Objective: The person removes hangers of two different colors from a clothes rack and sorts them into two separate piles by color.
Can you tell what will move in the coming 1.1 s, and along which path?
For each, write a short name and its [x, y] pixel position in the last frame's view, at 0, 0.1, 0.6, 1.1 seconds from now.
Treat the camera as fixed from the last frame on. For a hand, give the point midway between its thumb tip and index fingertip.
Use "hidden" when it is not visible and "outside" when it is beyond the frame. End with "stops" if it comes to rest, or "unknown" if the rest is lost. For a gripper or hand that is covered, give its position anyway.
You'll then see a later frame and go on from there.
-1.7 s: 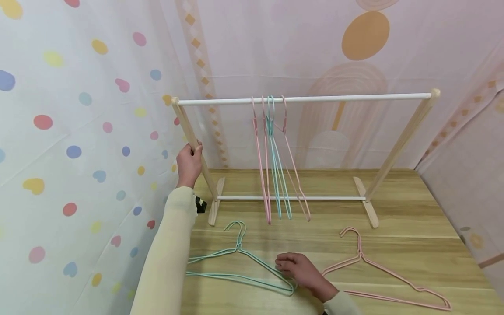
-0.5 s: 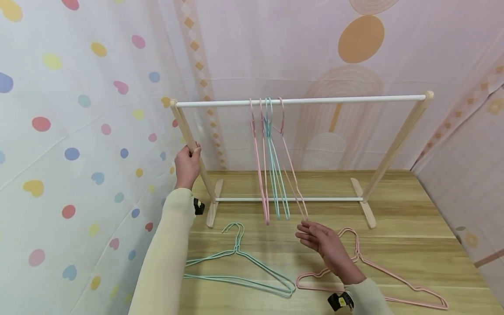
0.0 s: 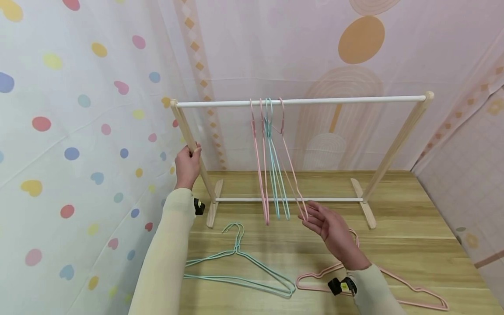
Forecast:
right hand: [301, 203] [301, 199] [294, 188] [286, 186]

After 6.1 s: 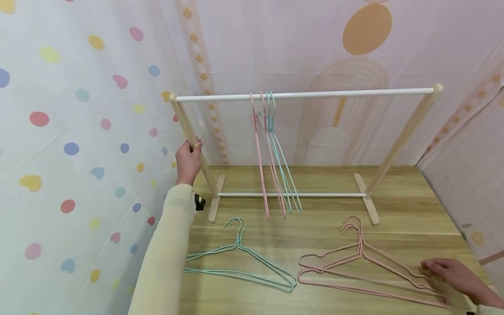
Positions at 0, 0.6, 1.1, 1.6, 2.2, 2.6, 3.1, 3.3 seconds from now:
right hand: [407, 260] [378, 247] [353, 232] [330, 216] [303, 200] [292, 188] [279, 182] [277, 183]

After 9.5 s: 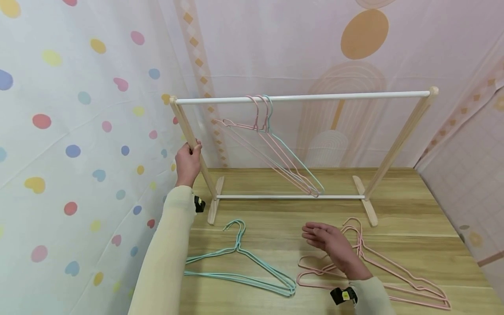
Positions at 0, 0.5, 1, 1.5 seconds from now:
right hand: [297, 225] [313, 199] [312, 178] [298, 172]

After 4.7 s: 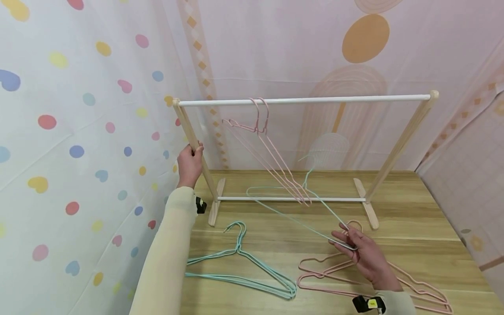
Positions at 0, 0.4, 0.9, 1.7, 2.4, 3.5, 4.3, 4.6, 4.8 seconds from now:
teal wire hanger: [304, 207] [277, 226] [257, 242] [240, 260] [236, 274] stops
right hand: [332, 226] [309, 236] [291, 245] [270, 260] [273, 263] [298, 231] [307, 192] [300, 185] [297, 182]

